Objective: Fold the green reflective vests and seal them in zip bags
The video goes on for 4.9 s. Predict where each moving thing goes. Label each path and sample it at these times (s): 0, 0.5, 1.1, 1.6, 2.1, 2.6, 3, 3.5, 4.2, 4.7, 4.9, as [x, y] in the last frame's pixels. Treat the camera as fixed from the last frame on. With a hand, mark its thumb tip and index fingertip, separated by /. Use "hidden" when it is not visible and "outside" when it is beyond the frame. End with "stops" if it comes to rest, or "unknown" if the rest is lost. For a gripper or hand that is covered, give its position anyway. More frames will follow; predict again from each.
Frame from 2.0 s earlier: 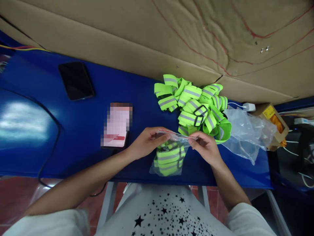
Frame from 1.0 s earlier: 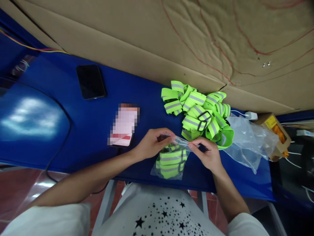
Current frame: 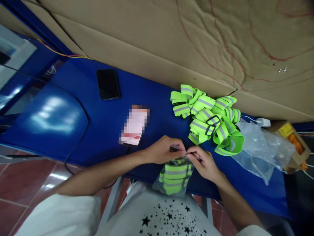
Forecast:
zip bag with folded green vest: [174, 176] [173, 170] [185, 158] [94, 93] [87, 101] [80, 108] stops
green reflective strap vest: [205, 126] [205, 126] [205, 126] [205, 126] [205, 126] [196, 124] [197, 120] [200, 123] [205, 115] [187, 106] [186, 116]
left hand: [185, 153]/[186, 154] [180, 149]/[183, 151] [176, 162]/[187, 134] [107, 107]/[85, 89] unknown
right hand: [188, 157]/[187, 156] [190, 155]/[189, 156] [205, 151]/[204, 154] [210, 149]/[202, 148] [221, 149]/[216, 143] [200, 129]/[201, 115] [202, 130]/[210, 99] [213, 124]/[217, 95] [215, 115]/[217, 97] [196, 143]/[191, 128] [207, 172]/[200, 158]

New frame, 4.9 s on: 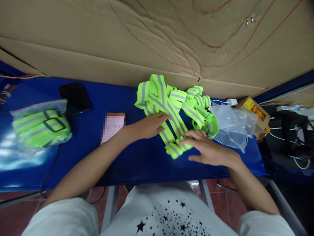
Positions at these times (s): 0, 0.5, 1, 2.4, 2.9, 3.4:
green reflective strap vest: [163, 111] [164, 115] [160, 114] hidden [167, 128] [171, 133]
left hand: [164, 127]/[172, 120] [162, 127]/[172, 124] [189, 166]/[186, 156] unknown
right hand: [191, 156]/[182, 146] [188, 166]/[180, 153] [191, 163]/[186, 146] unknown

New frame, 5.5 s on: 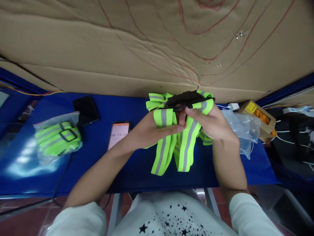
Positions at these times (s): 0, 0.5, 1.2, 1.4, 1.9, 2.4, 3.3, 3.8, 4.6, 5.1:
green reflective strap vest: [178, 125] [172, 125] [174, 129] [173, 130] [173, 127] [173, 128] [185, 121] [180, 128] [180, 125] [176, 125]
right hand: [183, 111]/[178, 119] [177, 112]/[168, 102] [181, 102]/[181, 107] [178, 108]/[175, 104] [170, 109]/[175, 112] [176, 104]/[175, 105] [184, 104]/[182, 107] [176, 113]/[173, 115] [172, 122]/[179, 122] [175, 108]/[170, 108]

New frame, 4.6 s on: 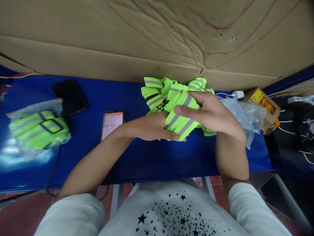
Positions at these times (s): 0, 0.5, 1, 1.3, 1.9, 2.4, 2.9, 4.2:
green reflective strap vest: [182, 115] [177, 115] [168, 112] [176, 110] [183, 118] [181, 114] [177, 112] [174, 101]
left hand: [183, 139]/[186, 134] [174, 134]/[175, 132] [175, 130]/[171, 125] [179, 135]/[183, 124] [182, 140]/[184, 133] [190, 132]/[184, 119] [186, 129]/[182, 124] [175, 116]/[168, 86]
right hand: [173, 111]/[181, 112] [177, 94]/[170, 94] [157, 114]/[161, 97] [170, 100]/[175, 87] [182, 88]/[181, 94] [180, 83]/[178, 94] [166, 117]/[168, 91] [181, 107]/[180, 92]

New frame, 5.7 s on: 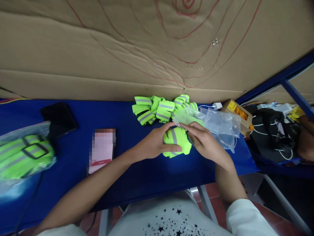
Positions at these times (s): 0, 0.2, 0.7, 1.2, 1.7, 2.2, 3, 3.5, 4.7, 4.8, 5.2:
green reflective strap vest: [176, 141] [175, 141] [173, 138] [173, 137] [172, 136] [170, 128] [170, 130] [170, 127] [167, 120] [169, 123] [155, 111]
clear zip bag: [190, 119] [187, 119] [184, 112] [181, 110] [187, 117] [195, 103] [192, 108] [187, 112] [179, 91] [183, 88] [139, 42]
left hand: [183, 150]/[179, 125] [182, 147]/[178, 128] [180, 141]/[175, 125] [178, 141]/[175, 117] [180, 139]/[176, 125] [176, 131]/[168, 118] [176, 132]/[167, 117] [179, 142]/[165, 115] [173, 132]/[158, 114] [172, 135]/[157, 114] [138, 114]/[144, 103]
right hand: [190, 134]/[178, 124] [191, 136]/[177, 124] [189, 132]/[181, 120] [190, 133]/[180, 122] [188, 134]/[183, 124] [182, 142]/[176, 135] [187, 142]/[183, 136] [180, 143]/[182, 139] [176, 136]/[172, 134] unknown

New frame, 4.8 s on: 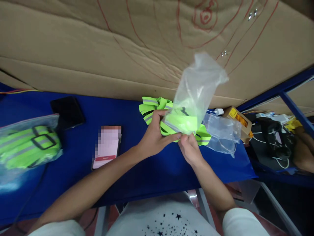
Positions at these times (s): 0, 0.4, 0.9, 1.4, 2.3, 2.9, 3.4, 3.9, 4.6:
green reflective strap vest: [179, 123] [167, 111] [163, 108] [158, 102] [158, 99] [152, 98] [162, 110] [157, 120] [161, 121]
clear zip bag: [196, 92] [169, 52] [124, 53] [129, 76] [141, 89] [147, 98] [165, 110] [162, 114] [161, 117]
left hand: [181, 135]/[167, 114] [154, 112]/[157, 103] [159, 111]/[157, 93] [155, 107]/[156, 98] [166, 111]/[168, 104] [165, 111]/[171, 108] [164, 107]/[176, 116] [166, 123]/[163, 97] [161, 114]/[169, 108]

